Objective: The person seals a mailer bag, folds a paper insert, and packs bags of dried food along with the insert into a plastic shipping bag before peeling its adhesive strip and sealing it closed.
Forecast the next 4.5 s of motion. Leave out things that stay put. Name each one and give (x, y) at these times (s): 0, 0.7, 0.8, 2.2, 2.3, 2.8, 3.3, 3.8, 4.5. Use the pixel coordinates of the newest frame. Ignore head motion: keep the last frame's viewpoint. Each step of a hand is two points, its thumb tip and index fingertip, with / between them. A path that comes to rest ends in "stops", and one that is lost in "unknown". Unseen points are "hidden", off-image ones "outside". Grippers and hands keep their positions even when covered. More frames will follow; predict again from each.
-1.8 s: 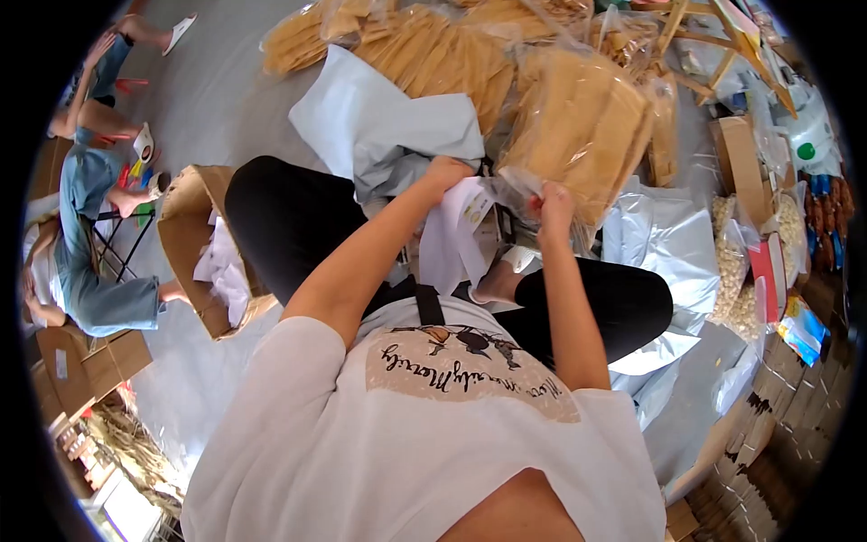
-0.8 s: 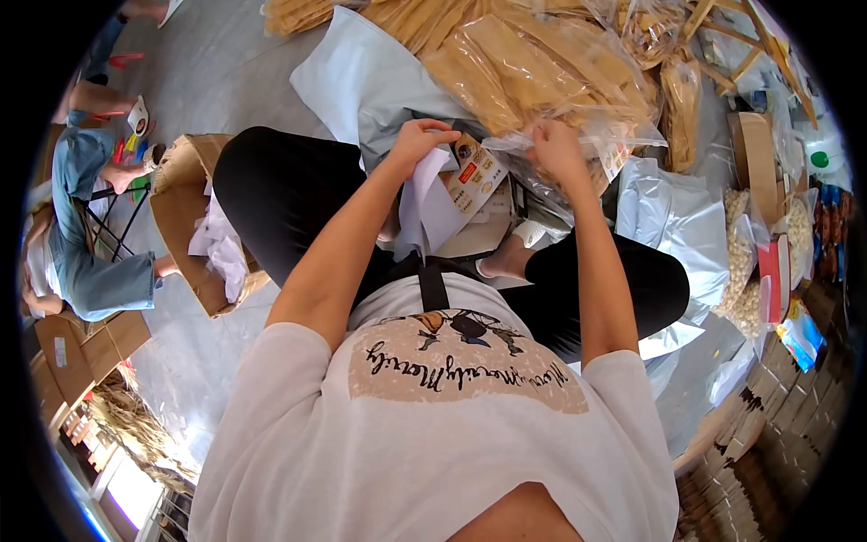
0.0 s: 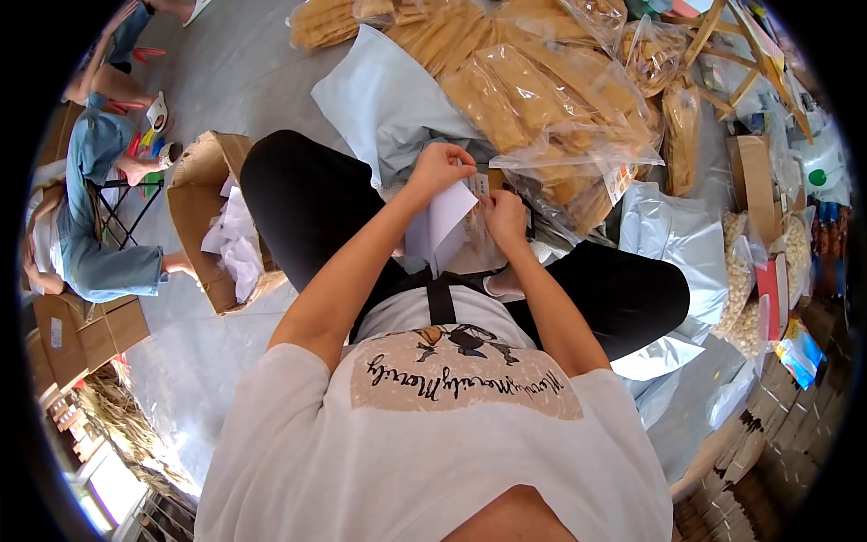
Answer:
printed yellow and white product label: (477, 196) (488, 153) (496, 155) (506, 204) (503, 205) (503, 202) (492, 144) (506, 96) (555, 51)
bunch of white backing papers: (439, 224) (441, 194) (456, 203) (467, 250) (466, 251) (466, 245) (476, 243) (447, 241) (480, 131)
left hand: (470, 171)/(466, 166) (437, 115)/(430, 116) (469, 133)/(458, 129) (507, 171)/(506, 171) (509, 171)/(509, 170) (506, 171)/(507, 172) (470, 150)/(477, 150) (473, 167)/(481, 163) (448, 76)/(452, 84)
right hand: (486, 197)/(490, 202) (529, 178)/(531, 173) (534, 176)/(538, 170) (517, 173)/(524, 172) (516, 175)/(525, 173) (519, 172)/(523, 170) (567, 147)/(571, 150) (598, 125)/(597, 122) (572, 39)/(574, 42)

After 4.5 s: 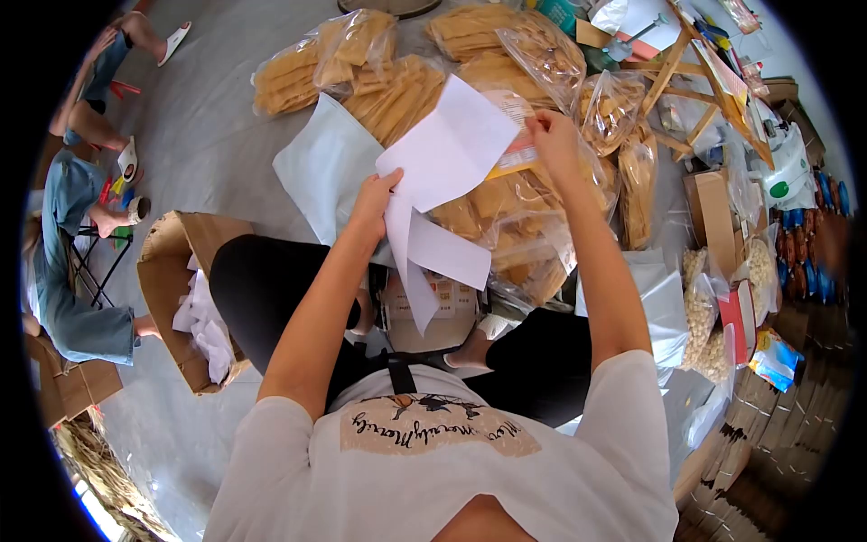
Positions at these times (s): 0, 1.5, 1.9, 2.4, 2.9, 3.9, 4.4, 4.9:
printed yellow and white product label: (509, 138) (488, 166) (486, 173) stops
bunch of white backing papers: (433, 224) (427, 276) (424, 265) (422, 282) (420, 267) (210, 314) (195, 307) (195, 307)
left hand: (401, 167)/(406, 174) (414, 264)/(409, 265) (392, 234)/(382, 249) (384, 250)/(370, 267) (386, 235)/(381, 196) (200, 324)/(169, 298) (351, 101)/(355, 85) (361, 77)/(365, 83)
right hand: (527, 119)/(530, 121) (448, 201)/(443, 178) (447, 232)/(434, 211) (425, 226)/(425, 198) (420, 287)/(416, 269) (437, 276)/(432, 244) (512, 226)/(523, 199) (506, 237)/(527, 204)

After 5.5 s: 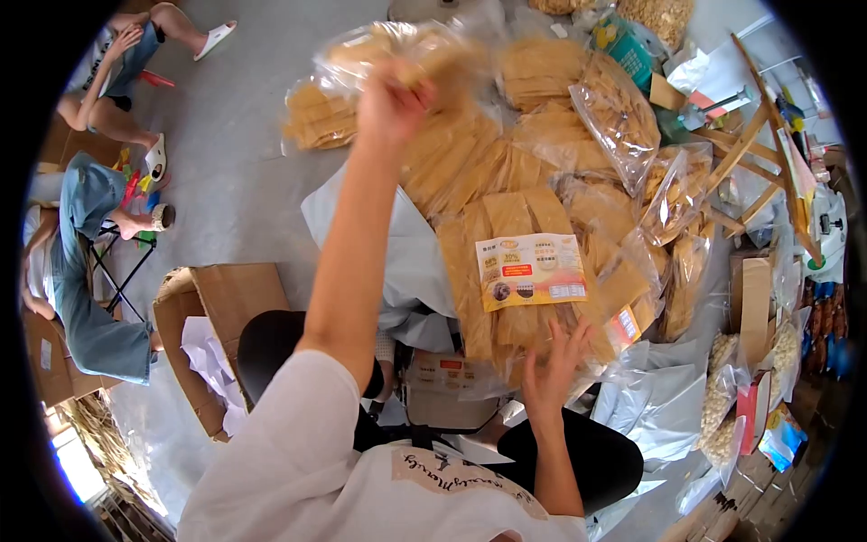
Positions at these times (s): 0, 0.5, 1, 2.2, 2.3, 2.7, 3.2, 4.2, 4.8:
clear bag of dried tofu strips: (404, 58) (456, 312) (431, 333) (552, 323) (552, 322) (548, 327) (549, 334) (554, 308) (554, 308)
printed yellow and white product label: hidden hidden hidden hidden hidden hidden (436, 412) (467, 496) (463, 485)
left hand: (388, 65)/(400, 60) (489, 390)/(490, 383) (459, 418)/(454, 406) (467, 354)/(470, 355) (473, 362)/(474, 360) (477, 379)/(476, 374) (459, 384)/(452, 352) (486, 480)/(483, 470) (476, 470)/(475, 463)
right hand: (537, 352)/(556, 322) (564, 339)/(582, 309) (491, 345)/(514, 327) (457, 429)/(453, 422) (457, 429)/(455, 426) (460, 387)/(459, 382) (459, 421)/(457, 411) (492, 482)/(498, 471) (485, 478)/(486, 466)

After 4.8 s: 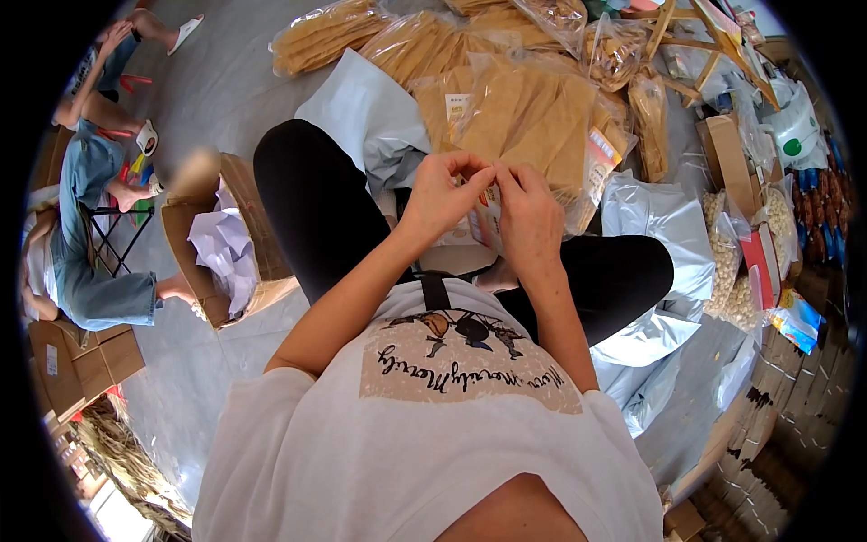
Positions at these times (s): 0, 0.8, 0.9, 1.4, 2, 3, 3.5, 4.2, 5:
printed yellow and white product label: (485, 210) (474, 194) (469, 187) (469, 190) (471, 184) (464, 232) (461, 187) (528, 141) (528, 133)
white backing paper sheet: hidden hidden hidden hidden hidden (490, 176) (547, 144) (487, 127) (443, 138)
left hand: (491, 176)/(489, 179) (494, 184)/(493, 181) (494, 182)/(494, 181) (494, 189)/(496, 184) (490, 184)/(489, 180) (462, 184)/(464, 182) (452, 157)/(477, 145) (450, 134)/(444, 140) (405, 145)/(406, 142)
right hand: (503, 187)/(499, 165) (504, 188)/(506, 187) (505, 186)/(509, 187) (502, 191)/(511, 192) (500, 185)/(504, 185) (536, 169)/(546, 148) (501, 156)/(500, 148) (571, 153)/(577, 168) (544, 134)/(568, 123)

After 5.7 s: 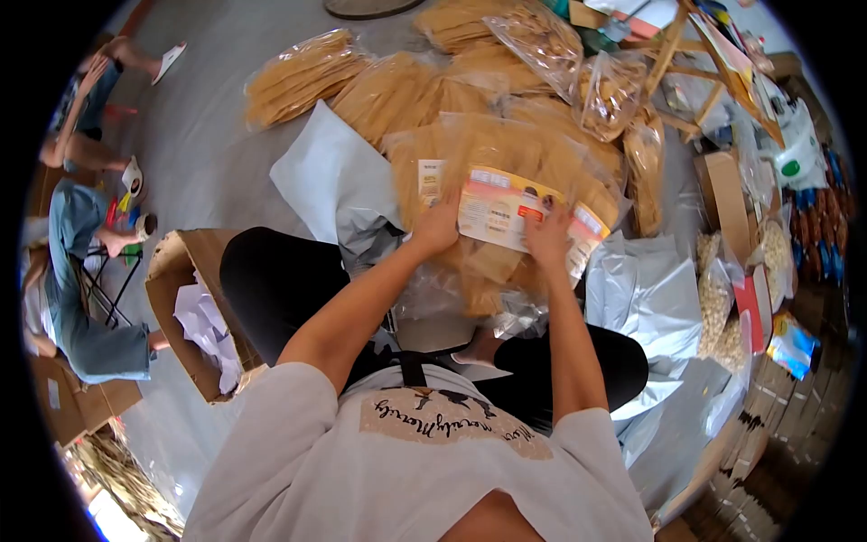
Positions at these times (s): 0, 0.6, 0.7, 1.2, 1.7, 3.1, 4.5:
clear bag of dried tofu strips: (504, 203) (505, 214) (504, 213) (523, 249) (507, 288) (487, 393) (413, 409)
printed yellow and white product label: (508, 210) (519, 220) (520, 219) (527, 291) (481, 317) hidden (425, 420)
white backing paper sheet: (407, 251) (401, 284) (401, 288) (312, 287) (191, 378) stops
grey plastic mailer bag: (336, 183) (336, 183) (336, 183) (336, 183) (336, 183) (323, 107) (435, 245)
left hand: (457, 219)/(458, 186) (401, 256)/(397, 258) (395, 259)/(388, 263) (288, 202)/(275, 193) (186, 297)/(182, 281) (249, 26)/(248, 21) (435, 358)/(460, 354)
right hand: (529, 215)/(554, 201) (506, 133)/(519, 127) (517, 134)/(528, 138) (661, 179)/(648, 169) (713, 287)/(699, 271) unknown

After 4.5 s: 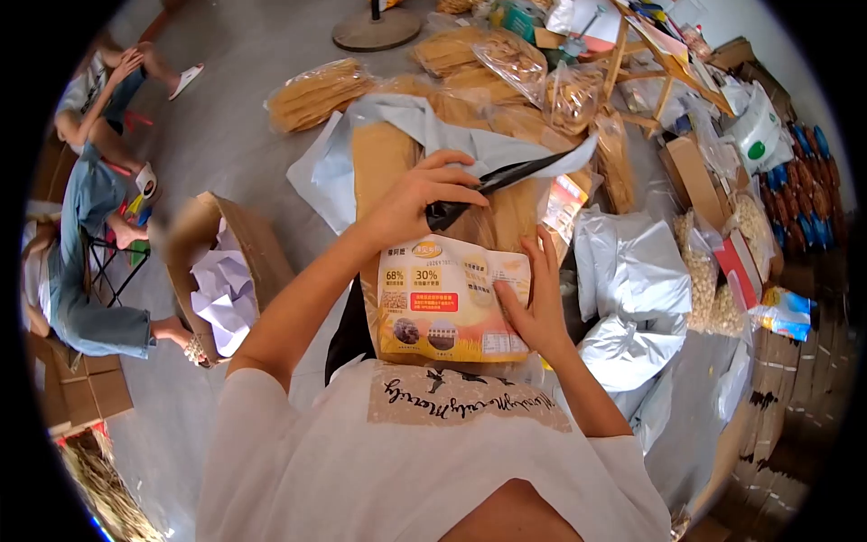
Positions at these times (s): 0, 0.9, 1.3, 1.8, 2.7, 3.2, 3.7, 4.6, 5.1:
clear bag of dried tofu strips: (444, 264) (447, 261) (447, 261) (447, 261) (447, 261) (462, 242) (491, 208) hidden hidden
grey plastic mailer bag: (454, 146) (445, 155) (447, 138) (435, 82) (447, 139) (463, 217) (487, 216) (484, 199) (472, 230)
left hand: (460, 218)/(481, 206) (412, 147)/(430, 127) (379, 100)/(393, 88) (334, 66)/(336, 53) (327, 144)/(344, 159) (355, 312)/(370, 320) (317, 136)/(338, 98) (460, 300)/(488, 293) (348, 301)/(370, 300)
right hand: (503, 284)/(529, 237) (511, 132)/(507, 122) (513, 138)/(516, 113) (548, 94)/(549, 90) (592, 179)/(587, 163) (555, 346)/(546, 324) (681, 247)/(671, 220) (449, 248)/(441, 215) (589, 314)/(569, 297)

